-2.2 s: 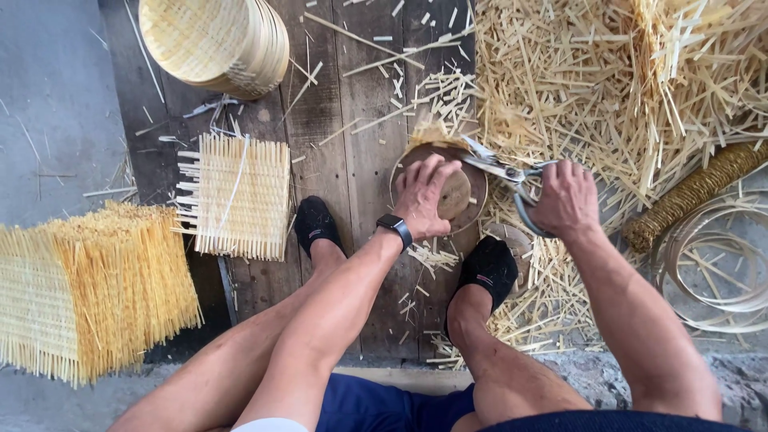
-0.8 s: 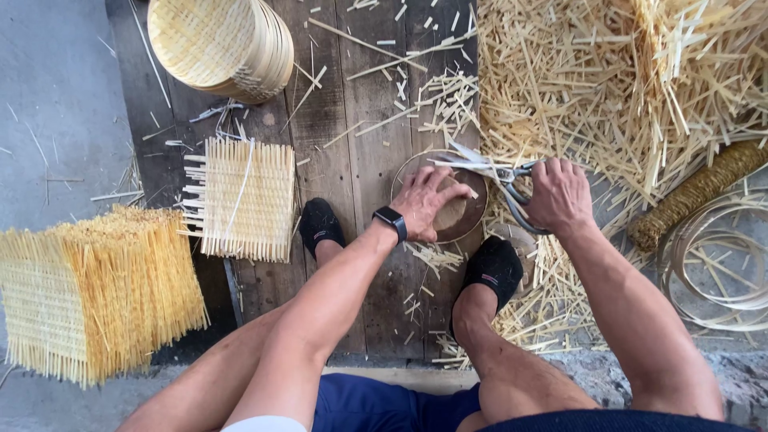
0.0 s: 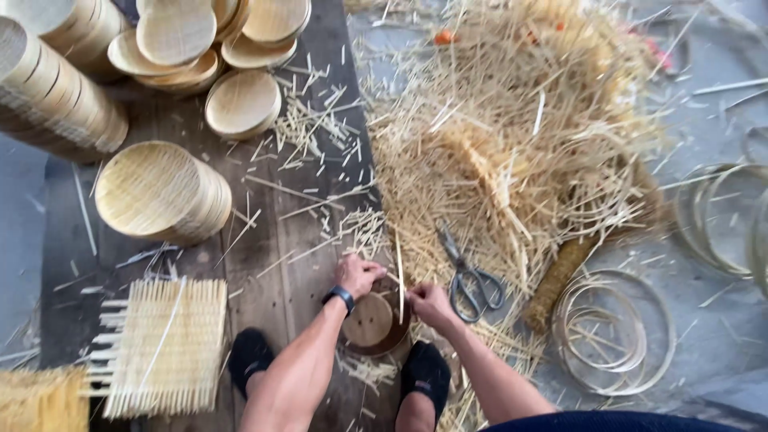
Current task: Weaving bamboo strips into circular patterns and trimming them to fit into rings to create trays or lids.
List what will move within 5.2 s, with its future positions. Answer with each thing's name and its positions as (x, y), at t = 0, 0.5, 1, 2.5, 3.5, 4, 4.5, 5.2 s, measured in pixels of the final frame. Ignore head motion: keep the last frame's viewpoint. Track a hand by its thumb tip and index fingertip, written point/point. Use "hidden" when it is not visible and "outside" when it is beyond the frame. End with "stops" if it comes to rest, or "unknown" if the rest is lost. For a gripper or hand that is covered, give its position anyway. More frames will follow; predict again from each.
round wooden mold: (372, 319) (372, 319) (368, 317) (391, 306) (492, 289) hidden hidden (475, 294)
round woven bamboo tray: (373, 316) (378, 286) (369, 286) (379, 259) (379, 235) (233, 156) (116, 148) (165, 147)
left hand: (385, 274)/(377, 272) (366, 243)/(359, 240) (334, 273)/(328, 277) (355, 236)/(362, 247) (385, 279)/(390, 263) (252, 210)/(257, 190) (166, 190)/(167, 171) (290, 217)/(274, 195)
right hand: (404, 294)/(406, 299) (410, 277)/(414, 283) (404, 277)/(403, 281) (409, 272)/(419, 251) (468, 285)/(513, 251) unknown

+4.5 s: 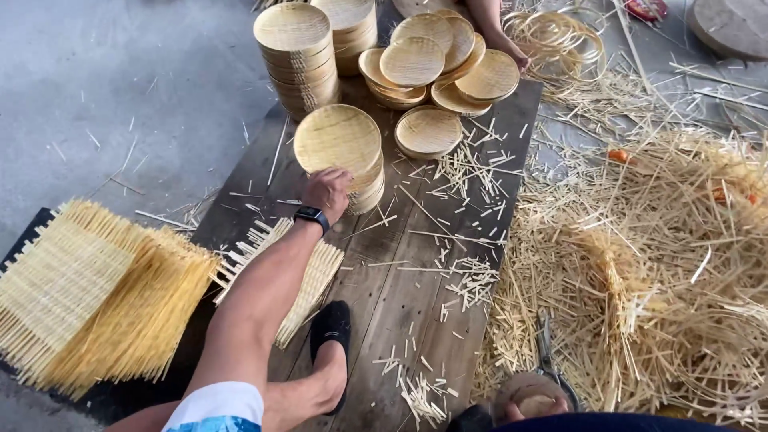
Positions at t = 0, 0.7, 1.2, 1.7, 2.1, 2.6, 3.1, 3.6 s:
round wooden mold: hidden (533, 401) (452, 329) (459, 319) stops
round woven bamboo tray: (337, 140) (364, 156) stops
square woven bamboo mat: (286, 278) (286, 278) (286, 278) (314, 262) (330, 254) (324, 259) (362, 262) (271, 205)
left hand: (340, 181)/(349, 170) (403, 248)/(401, 226) (413, 300)/(411, 289) unknown

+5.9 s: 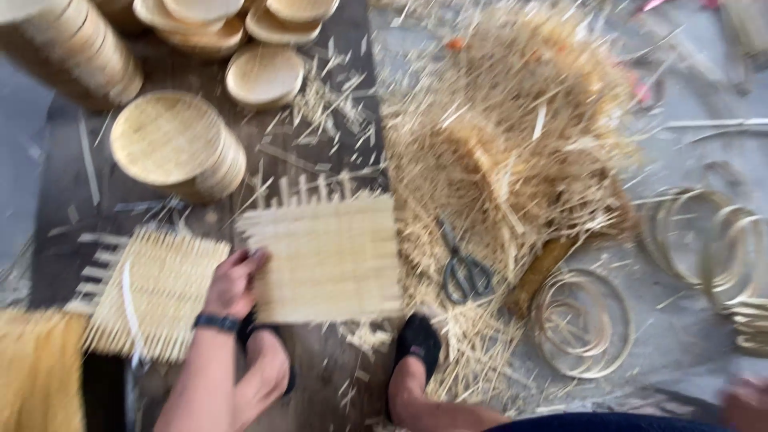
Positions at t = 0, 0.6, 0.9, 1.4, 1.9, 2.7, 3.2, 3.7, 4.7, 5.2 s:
square woven bamboo mat: (324, 258) (348, 274) (343, 279) (337, 279) (335, 278) (330, 286) stops
thin bamboo ring: hidden hidden hidden hidden hidden (545, 309) (436, 313) (389, 390) (327, 257) (341, 293)
left hand: (261, 255)/(263, 249) (302, 274)/(295, 258) (301, 287)/(292, 275) (332, 319)/(321, 328) (329, 328)/(327, 329) (378, 348)/(375, 351) (393, 294)/(395, 273) (342, 285)/(352, 336) (267, 255)/(289, 264) (281, 261)/(294, 277)
right hand: (699, 353)/(701, 341) (388, 278)/(388, 267) (376, 281)/(379, 270) (372, 282)/(377, 275) (468, 285)/(476, 282) (543, 324)/(540, 320) (499, 313)/(486, 306) (363, 339)/(359, 325) (377, 245)/(373, 242) (393, 255)/(382, 277)

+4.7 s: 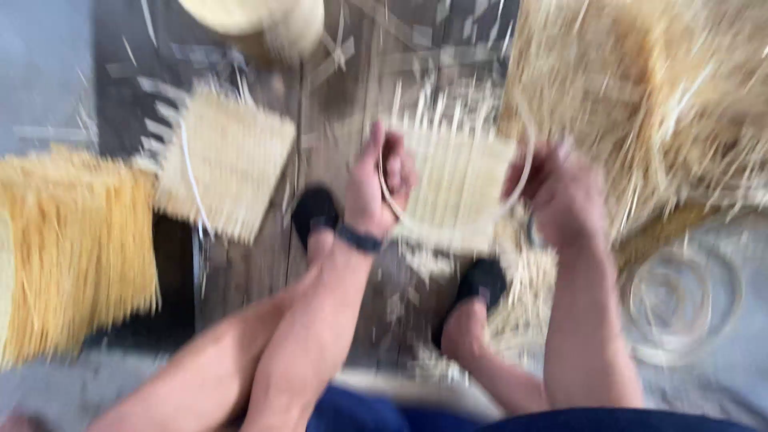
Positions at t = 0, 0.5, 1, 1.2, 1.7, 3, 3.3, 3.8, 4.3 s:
square woven bamboo mat: (450, 186) (450, 186) (450, 186) (450, 186) (427, 203) (439, 209) (439, 211) (456, 202) (435, 207)
thin bamboo ring: (456, 162) (455, 207) (432, 183) (419, 201) (423, 201) (435, 211) (435, 212) (443, 205) (431, 208)
left hand: (387, 142)/(409, 159) (395, 150)/(405, 173) (373, 160)/(383, 156) (378, 183)/(375, 178) (376, 186)/(375, 183) (438, 170)/(438, 158) (436, 169)/(440, 169) (445, 165)/(446, 155) (429, 159)/(433, 160)
right hand: (527, 164)/(518, 157) (536, 180)/(511, 203) (480, 194)/(486, 191) (466, 207)/(473, 199) (468, 206)/(474, 202) (390, 261)/(402, 206) (393, 245)/(398, 209) (404, 236)/(406, 206) (449, 175)/(453, 159)

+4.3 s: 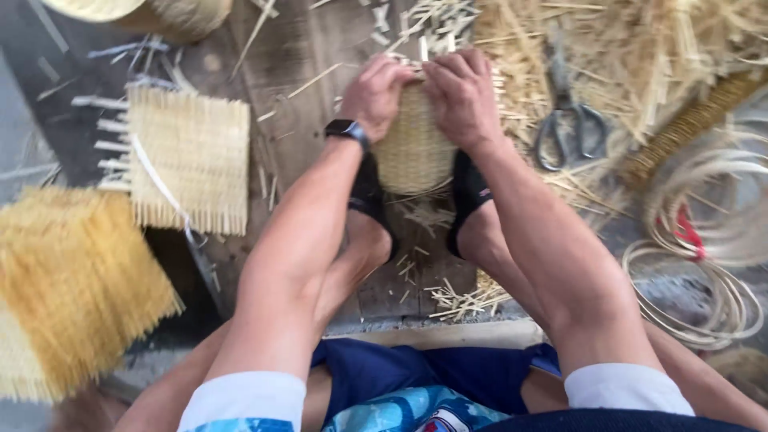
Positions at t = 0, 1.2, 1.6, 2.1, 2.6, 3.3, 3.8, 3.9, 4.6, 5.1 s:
large metal scissors: (565, 104) (565, 104) (565, 104) (565, 104) (545, 125) (561, 145) (528, 155) (515, 159) (505, 141) (509, 141)
round wooden mold: hidden hidden hidden hidden (420, 140) (435, 136) (439, 131) (439, 145) (447, 153) (448, 148)
square woven bamboo mat: (416, 134) (385, 130) (388, 127) (428, 117) (469, 140) (475, 136) (477, 136) (481, 152) (503, 156) (520, 148)
thin bamboo ring: (416, 137) (403, 145) (404, 137) (414, 104) (421, 145) (431, 136) (435, 133) (436, 147) (443, 155) (444, 148)
left hand: (403, 78)/(409, 77) (380, 84)/(367, 77) (358, 113)/(353, 123) (380, 80)/(366, 65) (398, 189)/(400, 169) (454, 176)/(460, 138) (458, 178)/(446, 118) (464, 175)/(448, 119) (449, 192)/(468, 139) (468, 174)/(446, 116)
right hand: (428, 91)/(428, 69) (392, 79)/(405, 84) (360, 93)/(400, 102) (675, 110)/(693, 106) (545, 173)/(574, 146) (531, 179)/(532, 176) (514, 183)/(547, 184) (513, 181)/(549, 167) (531, 158)/(548, 147) (536, 155)/(550, 151)

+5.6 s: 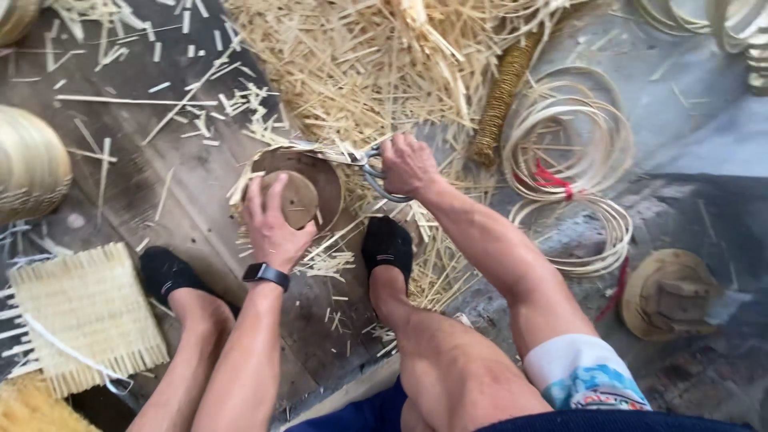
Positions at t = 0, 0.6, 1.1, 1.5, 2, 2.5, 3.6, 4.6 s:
large metal scissors: (354, 160) (349, 154) (350, 152) (353, 155) (367, 157) (378, 156) (404, 129) (404, 129)
round wooden mold: (295, 196) (301, 193) (303, 190) (306, 195) (311, 197) (310, 199) (324, 215) (310, 216)
square woven bamboo mat: (289, 194) (295, 190) (298, 186) (305, 192) (310, 195) (307, 199) (324, 214) (311, 217)
thin bamboo ring: (293, 197) (298, 194) (302, 191) (305, 195) (310, 197) (308, 200) (324, 214) (311, 217)
left hand: (312, 220)/(284, 174) (321, 212)/(277, 169) (321, 215)/(281, 169) (324, 215)/(278, 168) (336, 215)/(296, 168) (333, 222)/(309, 170) (313, 169)/(306, 169) (266, 221)/(266, 218)
right hand: (390, 164)/(392, 148) (368, 169)/(386, 146) (384, 167)/(391, 146) (376, 170)/(390, 144) (391, 165)/(403, 146) (405, 163)/(414, 146) (349, 192)/(352, 191) (351, 203)/(353, 206)

